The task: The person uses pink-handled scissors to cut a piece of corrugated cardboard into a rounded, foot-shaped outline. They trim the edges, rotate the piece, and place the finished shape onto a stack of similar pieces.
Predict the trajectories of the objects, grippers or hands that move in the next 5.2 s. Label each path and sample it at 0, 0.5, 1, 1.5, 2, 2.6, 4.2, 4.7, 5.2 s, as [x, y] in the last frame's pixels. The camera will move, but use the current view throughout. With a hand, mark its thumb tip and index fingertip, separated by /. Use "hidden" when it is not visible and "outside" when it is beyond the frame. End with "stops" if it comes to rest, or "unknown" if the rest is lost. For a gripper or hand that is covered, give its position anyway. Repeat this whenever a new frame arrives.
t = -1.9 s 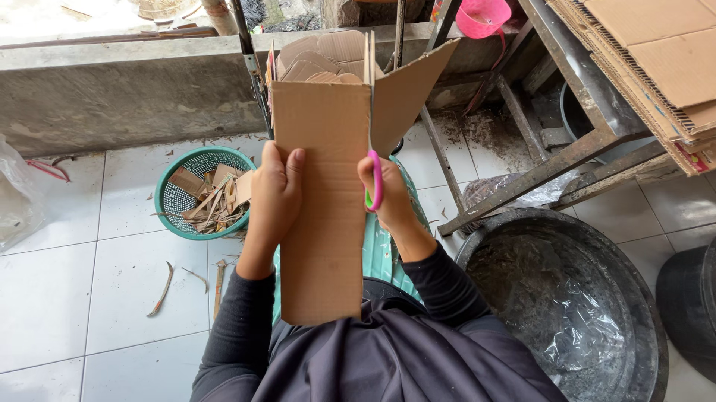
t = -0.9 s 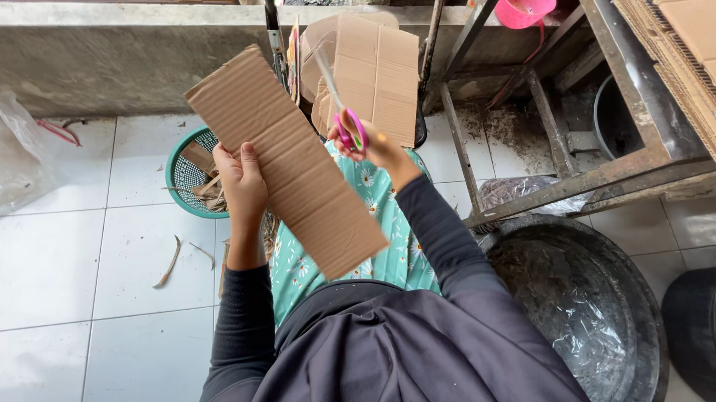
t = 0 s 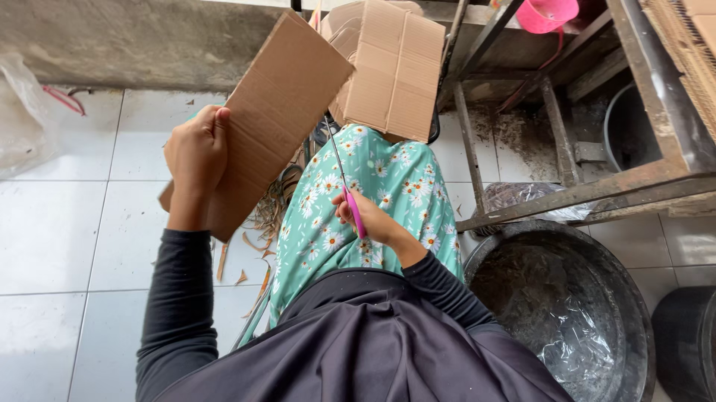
pink-handled scissors: [347, 190] [346, 180] [330, 208] [334, 189] [330, 188] [322, 192] [307, 197] [275, 185] [262, 174]
corrugated cardboard piece: [263, 123] [279, 128] [245, 147] [278, 123] [275, 121] [239, 141] hidden [79, 144] [176, 136]
left hand: [223, 110]/[224, 116] [275, 171]/[274, 172] [303, 169]/[293, 154] [310, 152]/[307, 150] [308, 149]/[307, 147] [306, 149]/[301, 145] unknown
right hand: [346, 194]/[334, 204] [341, 189]/[333, 203] [317, 217]/[319, 218] [324, 211]/[321, 217] [320, 212]/[315, 216] [311, 210]/[311, 215] [297, 215]/[302, 222] [270, 205]/[276, 203] [255, 183]/[262, 198]

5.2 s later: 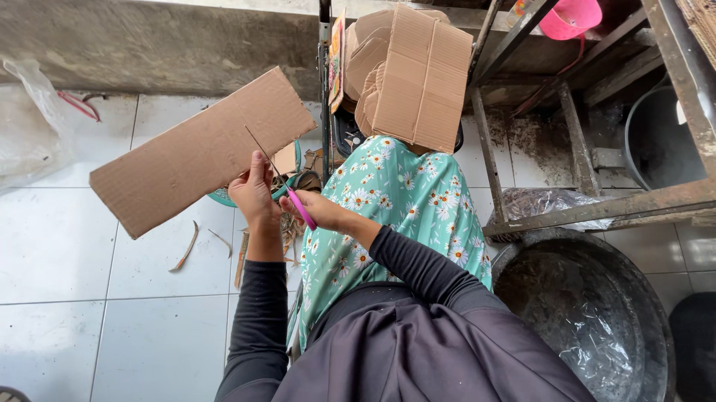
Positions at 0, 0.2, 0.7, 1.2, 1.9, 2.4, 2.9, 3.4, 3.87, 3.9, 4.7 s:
pink-handled scissors: [288, 189] [285, 187] [282, 186] [274, 182] [248, 176] [235, 171] [227, 167] [319, 168] [359, 177] [359, 176] [336, 182]
corrugated cardboard piece: [204, 152] [208, 154] [205, 153] [204, 155] [182, 161] [173, 172] [160, 187] [212, 142] [258, 121] [257, 123] [231, 116]
left hand: [256, 154]/[260, 160] [257, 154]/[264, 161] [251, 153]/[257, 158] [245, 154]/[253, 163] [230, 162]/[239, 168] [225, 166]/[233, 174] [219, 171]/[226, 177] [289, 170]/[290, 164] [337, 174]/[342, 171] [336, 175]/[341, 171] [296, 187]/[301, 182]
right hand: [282, 200]/[287, 212] [281, 195]/[287, 211] [279, 196]/[284, 210] [268, 191]/[273, 206] [244, 180]/[252, 199] [230, 170]/[240, 195] [221, 170]/[233, 195] [303, 183]/[307, 187] [353, 193]/[340, 189] [354, 193]/[339, 188] [333, 194]/[331, 207]

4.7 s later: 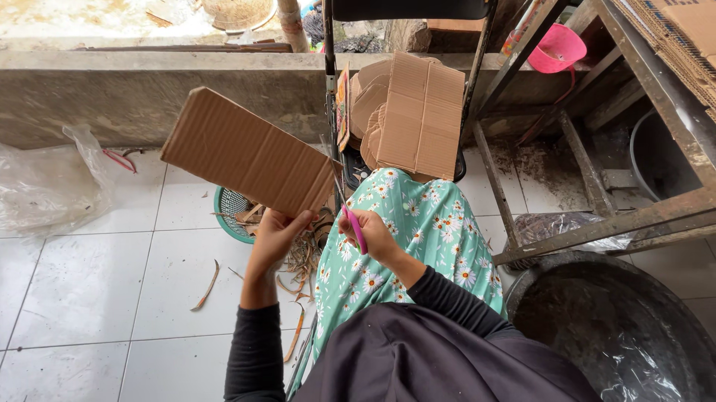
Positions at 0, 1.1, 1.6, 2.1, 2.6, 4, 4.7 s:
pink-handled scissors: [345, 208] [327, 201] [330, 209] [330, 210] [329, 213] [340, 202] [343, 198]
corrugated cardboard piece: [251, 153] [274, 204] [281, 219] [275, 220] [272, 221] [236, 200] [243, 192]
left hand: [308, 213]/[312, 209] [245, 201]/[248, 191] [239, 195]/[243, 185] [234, 192]/[238, 182] [237, 188]/[240, 178] [291, 209]/[286, 196] [290, 218]/[283, 200]
right hand: [342, 218]/[341, 232] [315, 228]/[322, 218] [324, 236]/[321, 227] [326, 237]/[329, 234] [326, 233]/[330, 237] [330, 221]/[329, 214] [337, 222]/[342, 222]

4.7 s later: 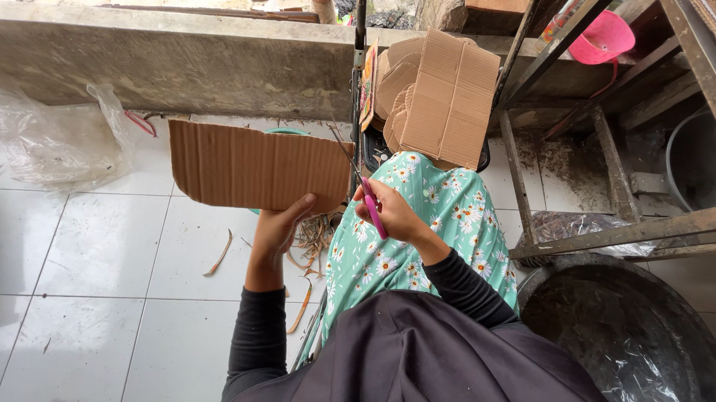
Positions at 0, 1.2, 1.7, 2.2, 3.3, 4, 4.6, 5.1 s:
pink-handled scissors: [362, 182] [354, 184] [345, 197] [347, 192] [331, 196] [337, 204] [351, 185] [340, 197]
corrugated cardboard piece: [262, 168] [299, 186] [296, 200] [300, 202] [272, 215] [284, 155] [262, 176] [292, 189]
left hand: [307, 197]/[301, 179] [266, 176]/[271, 171] [258, 177]/[263, 175] [265, 175]/[267, 170] [239, 180]/[241, 181] [289, 185]/[277, 178] [231, 178]/[242, 179] [255, 181]/[264, 185]
right hand: [354, 205]/[359, 206] [338, 212]/[344, 200] [334, 221]/[342, 211] [338, 213]/[346, 212] [327, 211]/[333, 215] [327, 219]/[321, 212] [339, 210]/[352, 192] [329, 221]/[338, 213]

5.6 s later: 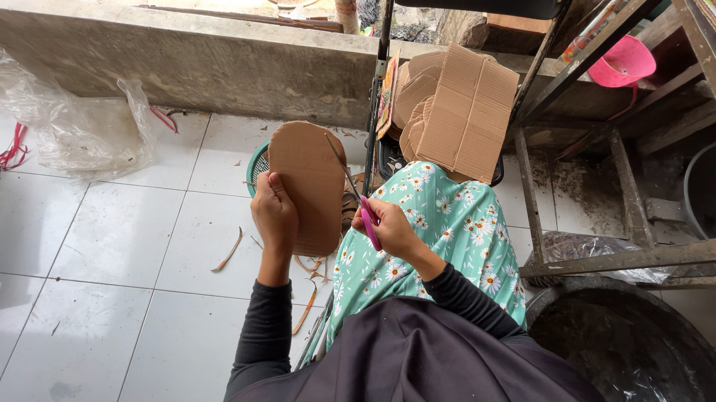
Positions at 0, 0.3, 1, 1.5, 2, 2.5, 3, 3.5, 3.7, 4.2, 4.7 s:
corrugated cardboard piece: [308, 188] [315, 187] [300, 196] [308, 174] [285, 172] [278, 174] [281, 177] [267, 156] [255, 173] [261, 162] [268, 153]
left hand: [276, 174]/[282, 178] [281, 168]/[285, 174] [284, 162]/[279, 166] [292, 171]/[271, 161] [333, 194]/[330, 185] [333, 188]/[329, 185] [339, 196]/[337, 193] [324, 198]/[323, 189] [331, 191]/[325, 183] [333, 183]/[330, 178] [336, 190]/[332, 187]
right hand: [355, 216]/[358, 219] [355, 216]/[362, 221] [360, 222]/[362, 222] [364, 211]/[364, 222] [353, 217]/[356, 225] [359, 214]/[360, 221] [363, 212]/[364, 215] [358, 213]/[362, 222] [349, 222]/[350, 225] [365, 217]/[342, 223] [353, 210]/[356, 215]

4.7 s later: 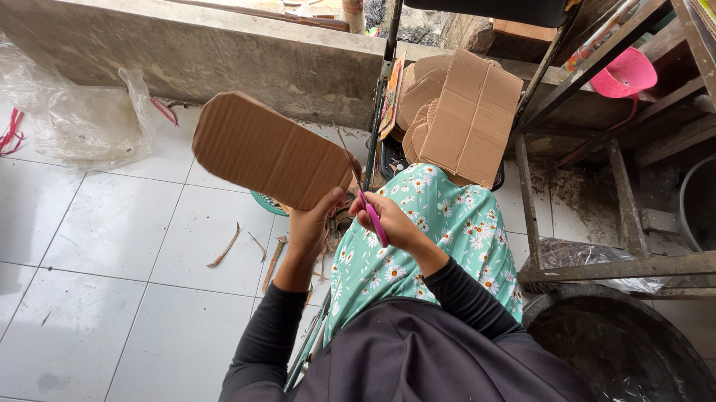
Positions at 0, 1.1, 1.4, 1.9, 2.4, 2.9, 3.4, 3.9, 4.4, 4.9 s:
pink-handled scissors: [364, 199] [361, 173] [355, 192] [353, 197] [360, 202] [364, 211] [359, 214] [354, 211] [358, 205] [365, 201]
corrugated cardboard piece: [272, 151] [309, 172] [302, 189] [308, 198] [311, 203] [302, 203] [289, 197] [272, 184] [273, 184] [282, 184]
left hand: [338, 191]/[334, 187] [293, 186]/[297, 178] [267, 180]/[274, 178] [269, 179]/[277, 179] [281, 178]/[283, 179] [285, 167]/[283, 170] [286, 162]/[277, 160] [319, 206]/[319, 195] [328, 200]/[324, 193] [335, 209]/[333, 205]
right hand: [355, 212]/[357, 216] [344, 196]/[350, 188] [346, 213]/[350, 198] [349, 214]/[356, 215] [349, 225]/[362, 220] [352, 231]/[366, 227] [350, 231]/[366, 235] [347, 225]/[351, 231] [347, 220]/[352, 222] [353, 218]/[357, 219]

